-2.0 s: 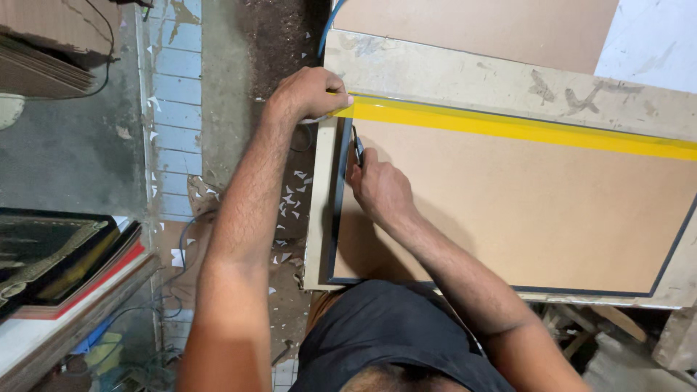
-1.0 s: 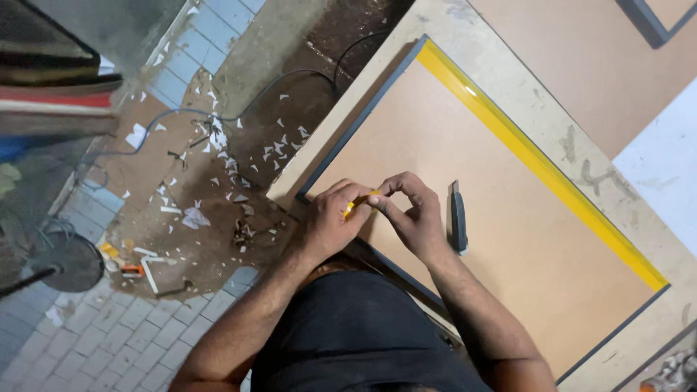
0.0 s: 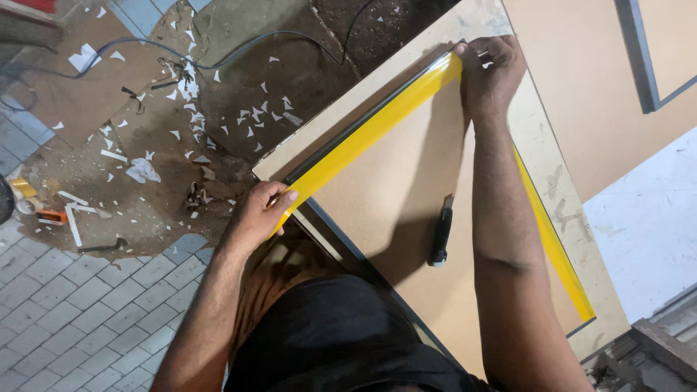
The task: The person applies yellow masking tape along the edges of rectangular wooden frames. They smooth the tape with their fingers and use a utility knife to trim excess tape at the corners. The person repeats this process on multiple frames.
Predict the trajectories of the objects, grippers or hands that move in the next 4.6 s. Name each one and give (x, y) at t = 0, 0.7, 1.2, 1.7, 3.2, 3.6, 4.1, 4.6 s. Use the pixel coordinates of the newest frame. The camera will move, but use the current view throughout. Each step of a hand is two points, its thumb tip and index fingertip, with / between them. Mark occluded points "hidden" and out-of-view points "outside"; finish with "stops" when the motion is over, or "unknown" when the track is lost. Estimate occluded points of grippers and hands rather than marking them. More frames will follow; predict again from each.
yellow tape roll: (274, 216) (281, 201) (282, 198) (284, 193) (273, 193) (316, 248) (388, 347) (386, 286)
black utility knife: (442, 231) (442, 231) (442, 231) (442, 230) (329, 178) (411, 196) stops
left hand: (295, 193)/(293, 196) (294, 186)/(295, 192) (295, 181)/(294, 188) (296, 180)/(294, 188) (276, 190)/(271, 186) (332, 259)/(331, 247) (385, 368)/(408, 343) (387, 299)/(382, 281)
right hand: (460, 52)/(471, 53) (463, 52)/(496, 34) (328, 156)/(392, 124) (426, 217)/(472, 210) (292, 194)/(329, 186) (358, 267)/(377, 257) (440, 384)/(440, 385) outside

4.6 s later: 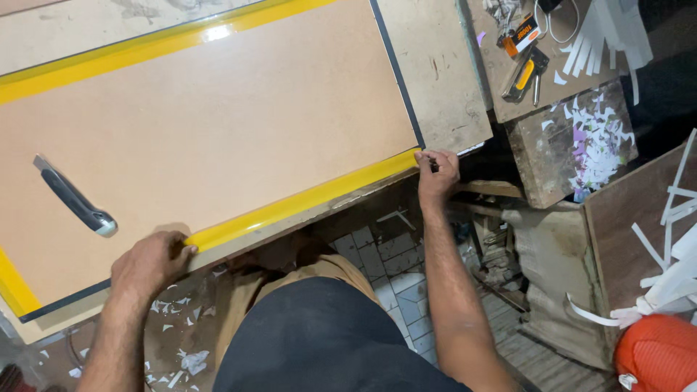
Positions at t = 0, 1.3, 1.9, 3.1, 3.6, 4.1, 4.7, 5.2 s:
yellow tape roll: (181, 246) (190, 236) (51, 284) outside (3, 309) outside outside (1, 313)
black utility knife: (76, 199) (76, 199) (76, 199) (76, 199) (76, 199) (54, 285) (64, 348) (60, 281)
left hand: (193, 250)/(183, 246) (198, 239)/(189, 235) (69, 296)/(87, 258) (18, 315)/(21, 305) (23, 316)/(22, 301) outside/(4, 306) outside/(7, 300) outside/(1, 303)
right hand: (419, 154)/(424, 153) (413, 169)/(418, 139) (355, 200)/(363, 164) (257, 220)/(258, 196) (2, 312)/outside (14, 318)/(39, 302) (24, 378)/(47, 362) (7, 308)/(48, 290)

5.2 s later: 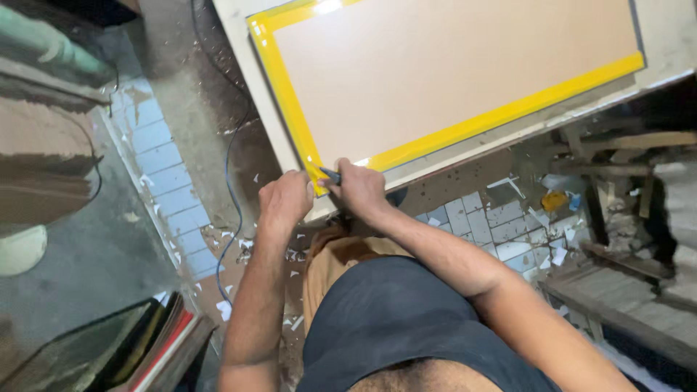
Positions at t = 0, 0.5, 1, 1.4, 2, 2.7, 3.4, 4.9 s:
yellow tape roll: (309, 189) (266, 211) (291, 219) (400, 151) (574, 43) outside (654, 91) (643, 85)
black utility knife: (331, 175) (321, 178) (520, 94) (623, 72) outside outside stops
black-edged rectangular frame with brown backing: (452, 65) (452, 65) (442, 55) (471, 40) (580, 23) stops
left hand: (310, 183)/(305, 183) (279, 195)/(262, 207) (304, 188)/(287, 208) (341, 138)/(327, 156) (588, 41)/(567, 33) outside (663, 74)/(645, 83) (646, 68)/(637, 78)
right hand: (319, 183)/(342, 173) (320, 188)/(339, 176) (520, 104)/(541, 103) (633, 59)/(643, 71) outside outside outside (649, 7)/outside

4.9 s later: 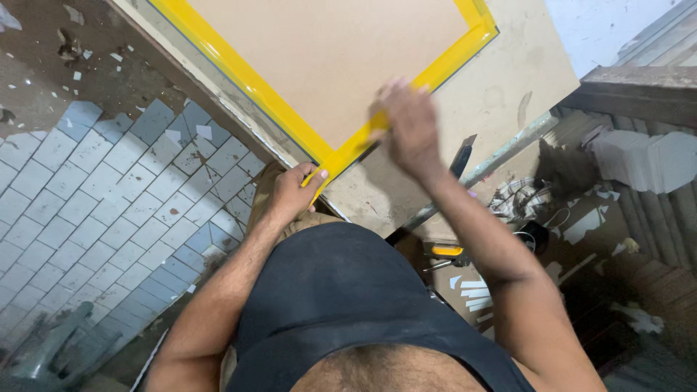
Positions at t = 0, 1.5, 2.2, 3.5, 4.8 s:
yellow tape roll: (310, 183) (312, 184) (315, 186) outside outside
black utility knife: (461, 160) (395, 175) (346, 173) (454, 154) (454, 154)
black-edged rectangular frame with brown backing: (321, 44) (321, 44) (321, 44) outside outside
left hand: (325, 175)/(321, 178) (321, 172)/(320, 174) (322, 169)/(319, 170) outside outside
right hand: (374, 131)/(388, 98) (383, 182)/(391, 181) (332, 186)/(346, 184) (333, 180)/(351, 165) (311, 110)/(344, 124)

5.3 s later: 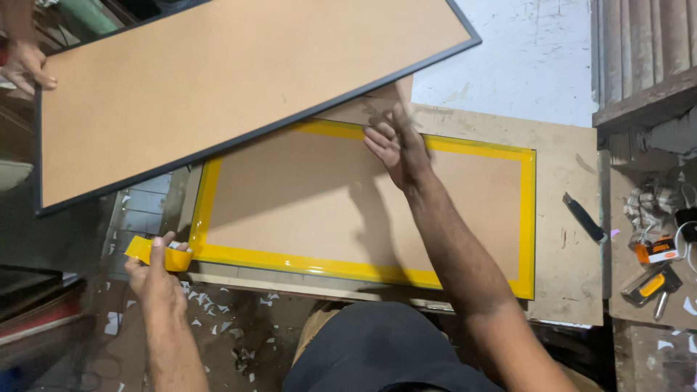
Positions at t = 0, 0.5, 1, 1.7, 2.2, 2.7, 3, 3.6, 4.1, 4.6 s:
yellow tape roll: (169, 257) (136, 236) (209, 264) (215, 287) (196, 299) (178, 253) (179, 248) (177, 249) (178, 251) (168, 243)
black-edged rectangular frame with brown backing: (240, 82) (282, 122) (363, 197) (357, 205) (370, 202) (373, 201) (373, 198) (372, 197) stops
left hand: (156, 242)/(144, 244) (100, 218)/(110, 209) (197, 241)/(197, 240) (208, 258)/(208, 259) (215, 276)/(196, 276) (195, 269)/(172, 241) (193, 268)/(175, 242) (193, 263)/(175, 241) stops
right hand: (400, 109)/(384, 112) (409, 175)/(413, 169) (480, 271)/(476, 262) (482, 286)/(475, 277) (486, 294)/(483, 317) (514, 306)/(534, 287) (517, 304)/(535, 285) (518, 307)/(538, 292) stops

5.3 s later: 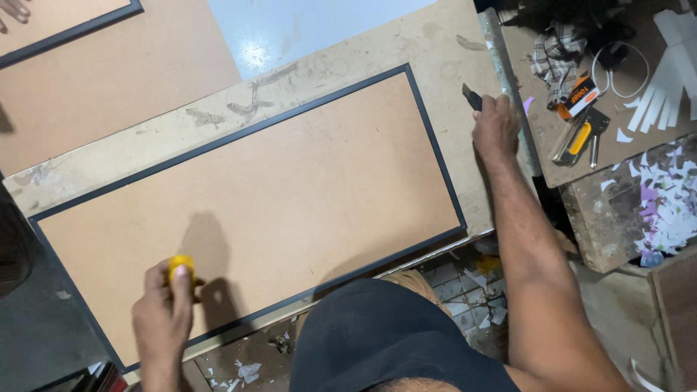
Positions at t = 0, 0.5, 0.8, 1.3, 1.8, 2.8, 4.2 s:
yellow tape roll: (181, 270) (318, 187) (333, 175) (215, 168) (225, 144) (227, 141) (8, 234)
black utility knife: (475, 101) (362, 182) (370, 189) stops
left hand: (183, 271)/(179, 267) (329, 188)/(321, 177) (355, 176)/(345, 165) (233, 160)/(222, 160) (233, 137)/(221, 140) (231, 139)/(225, 140) (22, 225)/(35, 229)
right hand: (478, 111)/(483, 96) (350, 182)/(356, 159) (352, 166)/(357, 166) (405, 83)/(411, 84) (400, 66)/(406, 68) (354, 98)/(397, 57) (338, 142)/(373, 81)

